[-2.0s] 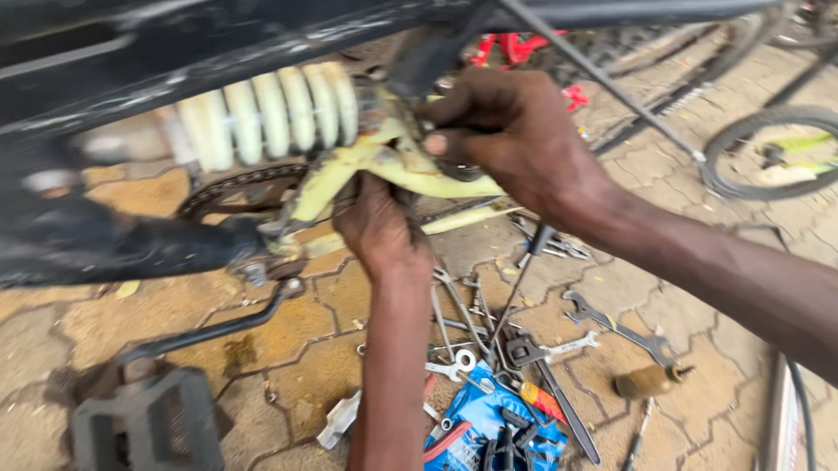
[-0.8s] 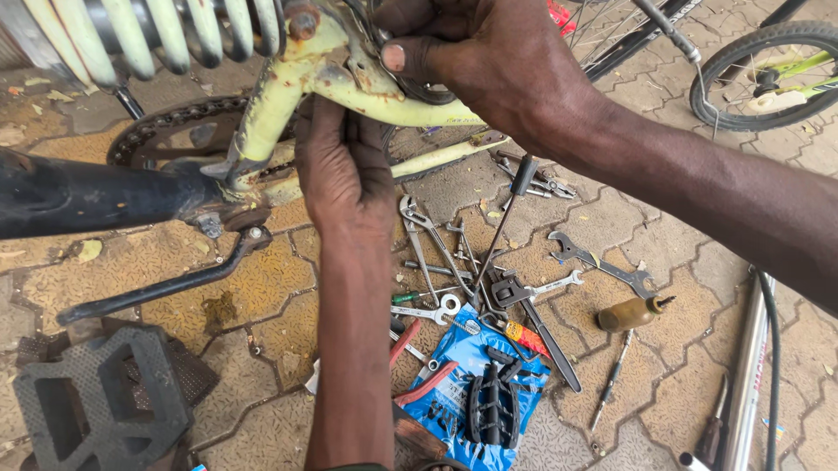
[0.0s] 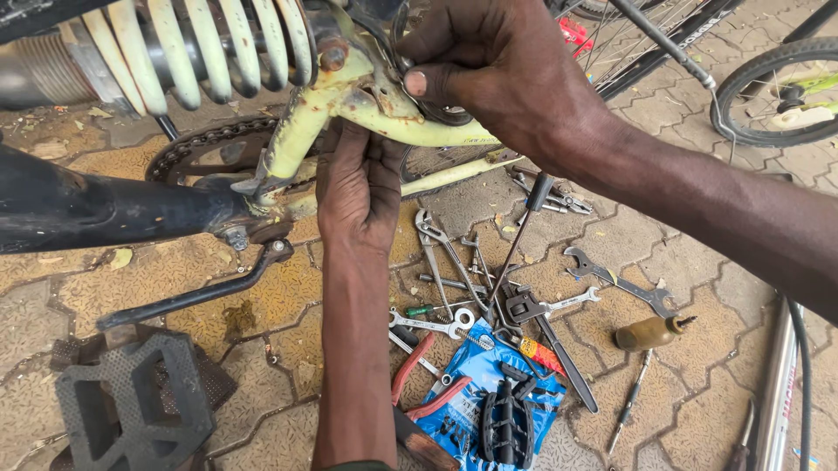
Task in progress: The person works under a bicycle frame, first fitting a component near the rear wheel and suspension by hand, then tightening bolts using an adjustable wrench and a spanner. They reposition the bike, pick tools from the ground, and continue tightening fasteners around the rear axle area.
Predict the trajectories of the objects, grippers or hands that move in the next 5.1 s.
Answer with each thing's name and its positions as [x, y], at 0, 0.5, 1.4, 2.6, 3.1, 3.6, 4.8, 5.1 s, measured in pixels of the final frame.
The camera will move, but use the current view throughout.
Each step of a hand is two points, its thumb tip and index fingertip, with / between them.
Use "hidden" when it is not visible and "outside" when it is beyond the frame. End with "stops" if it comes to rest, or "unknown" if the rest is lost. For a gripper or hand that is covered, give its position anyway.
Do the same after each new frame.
dark metal brake caliper: [402, 76] [401, 76] [399, 74] [421, 64] [413, 72] [414, 66] [397, 65] [399, 65]
left hand: [354, 110]/[351, 92] [358, 125]/[342, 95] [348, 122]/[339, 97] [412, 146]/[391, 130] [432, 127]/[374, 129] [437, 117]/[376, 108] [438, 128]/[368, 97] [434, 130]/[362, 103]
right hand: [412, 87]/[409, 70] [404, 89]/[407, 69] [417, 90]/[413, 69] [427, 69]/[426, 48] [432, 79]/[429, 56] [428, 71]/[421, 49] [421, 85]/[414, 71] [419, 85]/[421, 70]

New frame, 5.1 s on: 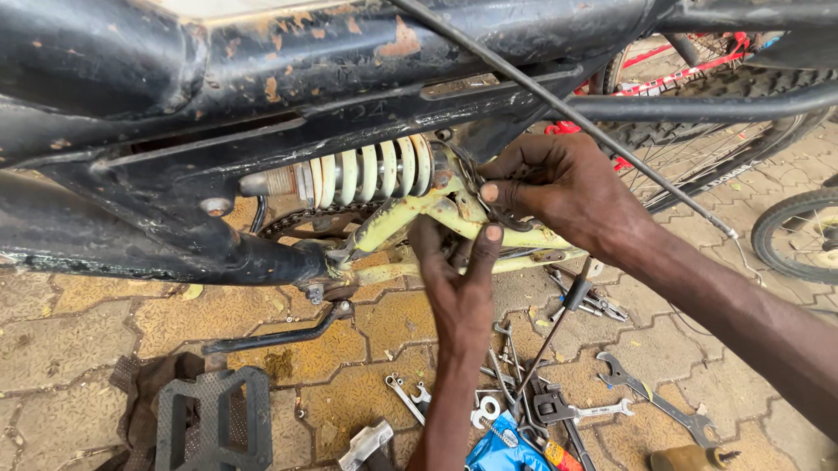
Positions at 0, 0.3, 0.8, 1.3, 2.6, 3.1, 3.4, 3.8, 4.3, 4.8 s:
left hand: [500, 234]/[440, 204] [502, 229]/[439, 198] [499, 233]/[444, 215] [501, 234]/[452, 211] [498, 232]/[450, 206] [497, 234]/[463, 199] [492, 236]/[445, 195] [451, 204]/[453, 204] [437, 211]/[434, 198] [464, 217]/[449, 195]

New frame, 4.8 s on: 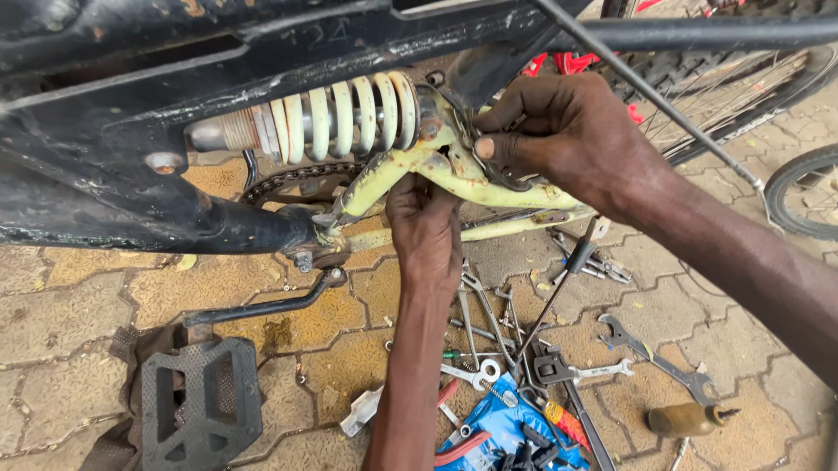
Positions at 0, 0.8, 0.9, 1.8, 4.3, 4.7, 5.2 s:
dark metal brake caliper: [473, 136] [471, 136] [473, 136] [471, 137] [485, 159] [468, 135] [471, 134]
left hand: [460, 174]/[442, 150] [451, 179]/[434, 145] [428, 176]/[438, 152] [443, 166]/[431, 146] [444, 173]/[454, 169] [440, 175]/[444, 166] [432, 184]/[446, 162]

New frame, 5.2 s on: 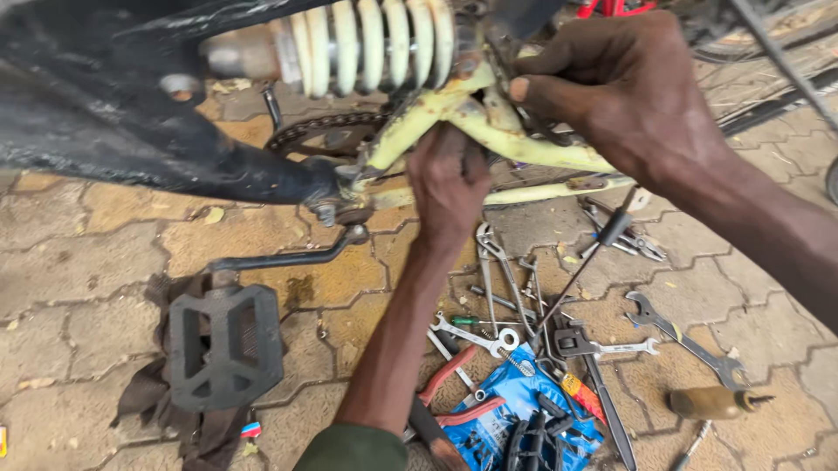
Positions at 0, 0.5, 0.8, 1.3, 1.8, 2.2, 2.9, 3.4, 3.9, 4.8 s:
left hand: [461, 139]/[477, 115] [472, 136]/[479, 118] [457, 128]/[477, 116] [464, 130]/[479, 140] [471, 129]/[486, 143] [478, 138]/[475, 153] [481, 133]/[476, 123] [469, 135]/[475, 160] [491, 138]/[480, 118] [485, 133]/[474, 110]
right hand: [523, 91]/[523, 83] [518, 91]/[521, 84] [527, 107]/[522, 94] [520, 98]/[512, 82] stops

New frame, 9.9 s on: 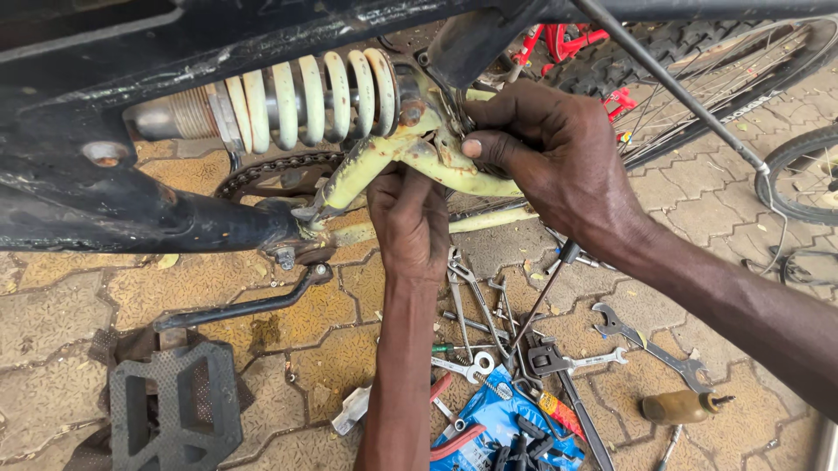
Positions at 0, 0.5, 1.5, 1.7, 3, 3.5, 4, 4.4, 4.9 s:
left hand: [429, 161]/[417, 137] [441, 163]/[423, 138] [438, 162]/[426, 138] [434, 152]/[424, 134] [422, 158]/[419, 140] [435, 164]/[427, 144] [406, 165]/[411, 142] [427, 164]/[414, 143] [432, 161]/[427, 140]

